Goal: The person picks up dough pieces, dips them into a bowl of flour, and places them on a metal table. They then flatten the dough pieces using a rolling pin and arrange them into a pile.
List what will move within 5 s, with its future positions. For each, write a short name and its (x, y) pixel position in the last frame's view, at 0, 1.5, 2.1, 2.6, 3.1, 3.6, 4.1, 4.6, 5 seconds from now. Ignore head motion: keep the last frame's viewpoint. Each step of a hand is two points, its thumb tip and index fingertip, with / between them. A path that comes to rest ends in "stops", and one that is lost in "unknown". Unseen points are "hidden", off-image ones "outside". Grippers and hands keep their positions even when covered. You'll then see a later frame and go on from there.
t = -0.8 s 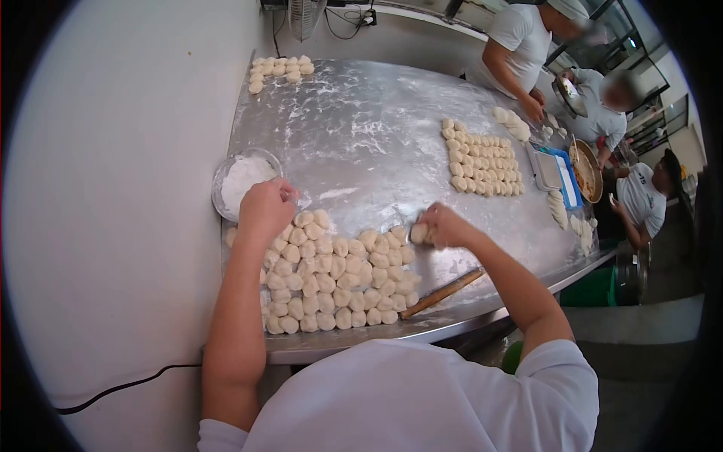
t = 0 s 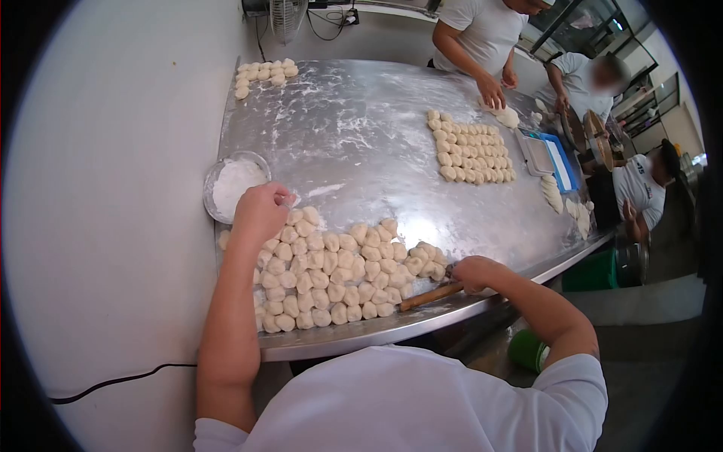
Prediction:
wooden rolling pin: (447, 289) (322, 171) (312, 171) (312, 175) (318, 182) (320, 174) (293, 163) (209, 132) (160, 128)
handful of dough pieces: (426, 260) (426, 291) stops
handful of dough pieces: (280, 71) (280, 71) (280, 71) (280, 71) (270, 74) (280, 76) (288, 69) (264, 117) (274, 128)
left hand: (290, 200)/(285, 196) (311, 203)/(295, 205) (312, 203)/(297, 209) (308, 202)/(299, 208) (307, 200)/(299, 211) (310, 201)/(301, 211) (295, 187)/(293, 200) (228, 163)/(232, 170) (190, 158)/(197, 165)
right hand: (470, 288)/(464, 282) (424, 279)/(428, 271) (359, 162)/(356, 153) (279, 84)/(296, 62) (267, 82)/(273, 58) (278, 81)/(277, 68) (287, 67)/(281, 66) (269, 119)/(253, 116) (242, 198)/(234, 194)

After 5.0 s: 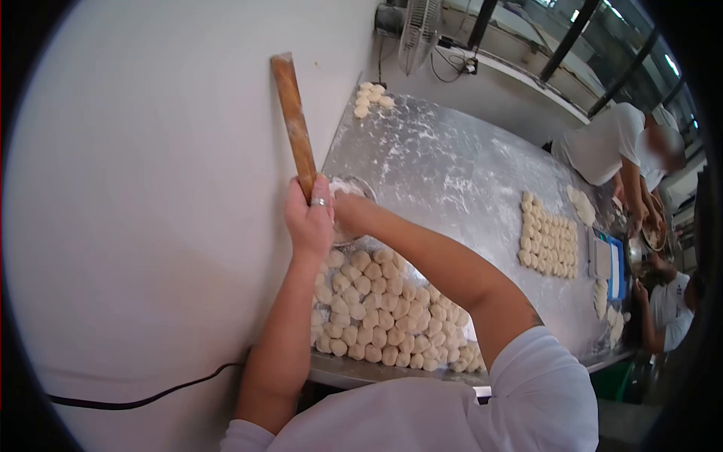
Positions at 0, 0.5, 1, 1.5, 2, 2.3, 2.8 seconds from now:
wooden rolling pin: (297, 133) (299, 132) (344, 140) (424, 183) (419, 181) (401, 189) (432, 241)
handful of dough pieces: (405, 176) (416, 200) (428, 227) (499, 323) (482, 329) (485, 332) hidden
left hand: (320, 177)/(324, 185) (318, 173)/(320, 183) (357, 187)/(351, 194) (412, 227)/(400, 228) (408, 225)/(397, 227) (396, 224)/(383, 227) (418, 269)/(404, 270)
right hand: (341, 221)/(333, 213) (337, 220)/(326, 206) (433, 228)/(418, 199) (499, 338)/(497, 318) (483, 332)/(483, 313) (489, 306)/(492, 287) (379, 107)/(393, 87)

